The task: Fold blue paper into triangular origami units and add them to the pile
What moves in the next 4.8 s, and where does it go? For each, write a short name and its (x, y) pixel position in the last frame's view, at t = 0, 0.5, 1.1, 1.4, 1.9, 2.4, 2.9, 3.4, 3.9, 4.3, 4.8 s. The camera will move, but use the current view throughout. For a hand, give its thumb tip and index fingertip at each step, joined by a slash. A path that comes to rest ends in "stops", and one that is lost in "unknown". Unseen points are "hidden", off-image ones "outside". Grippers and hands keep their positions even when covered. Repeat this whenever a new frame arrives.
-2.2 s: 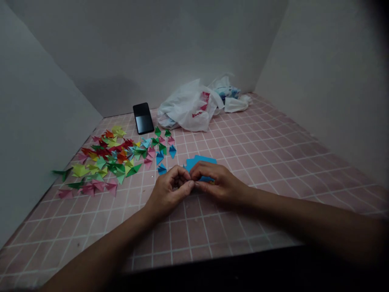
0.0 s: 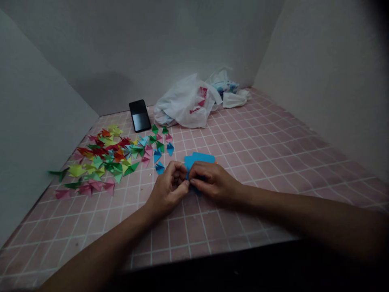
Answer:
blue square paper sheet: (190, 168) (190, 168) (176, 165) (185, 170) (187, 177) (187, 170) (185, 170) (188, 171) (188, 173) (188, 173) (191, 168)
left hand: (190, 182)/(186, 175) (190, 180)/(187, 174) (161, 167)/(159, 167) (167, 172)/(163, 169) (184, 170)/(179, 174) (179, 165)/(178, 166) (185, 171)/(178, 174) (186, 172)/(184, 168) (178, 170)/(178, 169) (178, 171)/(178, 171) (184, 178)/(184, 166)
right hand: (192, 181)/(194, 186) (191, 180)/(195, 184) (202, 176)/(200, 181) (196, 158)/(195, 166) (191, 172)/(198, 175) (195, 164)/(198, 163) (191, 170)/(200, 170) (192, 169)/(190, 166) (197, 171)/(189, 170) (200, 173)/(194, 174) (202, 167)/(201, 168)

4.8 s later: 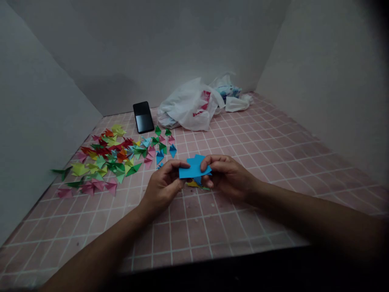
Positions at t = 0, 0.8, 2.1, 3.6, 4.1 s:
left hand: (187, 180)/(188, 168) (186, 171)/(183, 176) stops
right hand: (206, 170)/(204, 170) (195, 173)/(199, 178) (194, 176)/(199, 179) stops

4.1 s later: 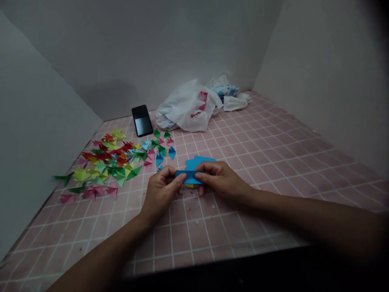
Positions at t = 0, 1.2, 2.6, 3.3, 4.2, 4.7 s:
blue square paper sheet: (190, 177) (190, 178) (190, 177) (188, 176) (189, 187) (189, 176)
left hand: (186, 176)/(180, 181) (185, 175)/(181, 180) (184, 171)/(184, 177) (178, 171)/(176, 175) (189, 181)/(185, 190) (186, 176)/(182, 185)

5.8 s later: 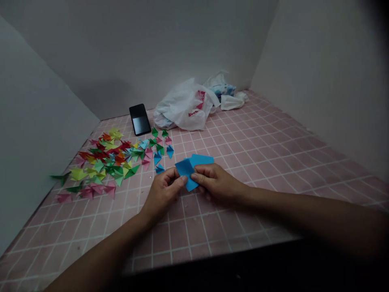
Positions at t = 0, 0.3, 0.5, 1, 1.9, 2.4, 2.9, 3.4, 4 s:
blue square paper sheet: (187, 174) (182, 168) (184, 175) (189, 185) (197, 153) (197, 154) (189, 170) (188, 172) (187, 183)
folded blue origami unit: (159, 169) (159, 169) (159, 169) (159, 169) (159, 176) (142, 179) (136, 181) (130, 183) (130, 183)
left hand: (186, 176)/(180, 185) (182, 171)/(176, 183) (189, 176)/(183, 182) (192, 179)/(187, 189) (161, 167)/(158, 161) (138, 173)/(139, 178) (161, 175)/(158, 174) (181, 167)/(180, 176) (186, 177)/(182, 183)
right hand: (187, 176)/(199, 186) (189, 168)/(195, 180) (185, 183)/(196, 188) (192, 178)/(199, 184) (202, 148)/(206, 150) (202, 149)/(206, 151) (193, 163)/(198, 165) (190, 168)/(194, 169) (190, 174)/(189, 170)

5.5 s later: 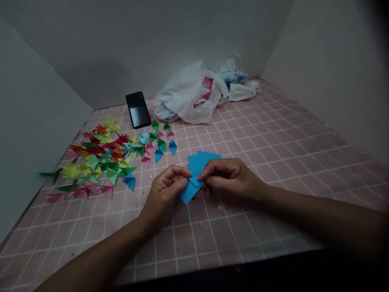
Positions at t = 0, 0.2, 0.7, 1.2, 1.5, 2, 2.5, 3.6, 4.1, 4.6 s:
left hand: (189, 178)/(188, 177) (189, 181)/(188, 180) (188, 180)/(187, 178) (192, 181)/(190, 177) (191, 181)/(190, 178) (190, 183)/(191, 183) (188, 185)/(192, 188) (191, 176)/(189, 185) stops
right hand: (204, 184)/(202, 182) (205, 182)/(204, 182) (207, 183)/(205, 182) (203, 179)/(203, 175) (202, 182)/(203, 174) (203, 183)/(205, 173) (204, 180)/(205, 173) (202, 179)/(200, 174) (199, 177)/(203, 176) (196, 177)/(203, 181)

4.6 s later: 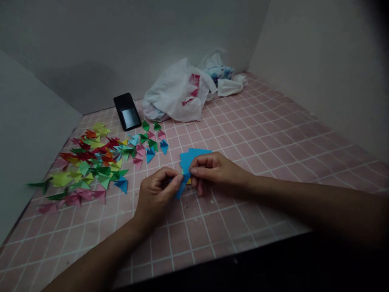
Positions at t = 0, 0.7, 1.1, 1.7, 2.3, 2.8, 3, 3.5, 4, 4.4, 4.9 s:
blue square paper sheet: (183, 183) (181, 185) (181, 188) (184, 189) (184, 191) (184, 195) (183, 195) (184, 193) (184, 190) (184, 191) (182, 178)
left hand: (181, 177)/(181, 183) (185, 174)/(183, 183) (185, 172)/(185, 183) (186, 174)/(184, 184) (188, 175)/(187, 184) (187, 175)/(184, 188) (188, 176)/(184, 189) (187, 175)/(185, 190) (186, 175)/(184, 187) (185, 178)/(180, 188) (172, 167)/(169, 170)
right hand: (184, 174)/(193, 178) (188, 175)/(189, 175) (188, 178)/(192, 179) (189, 178)/(191, 181) (186, 179)/(191, 181) (191, 181)/(194, 184) (188, 181)/(192, 185) (188, 178)/(195, 186) (185, 176)/(193, 182) (185, 179)/(192, 184) (189, 168)/(197, 173)

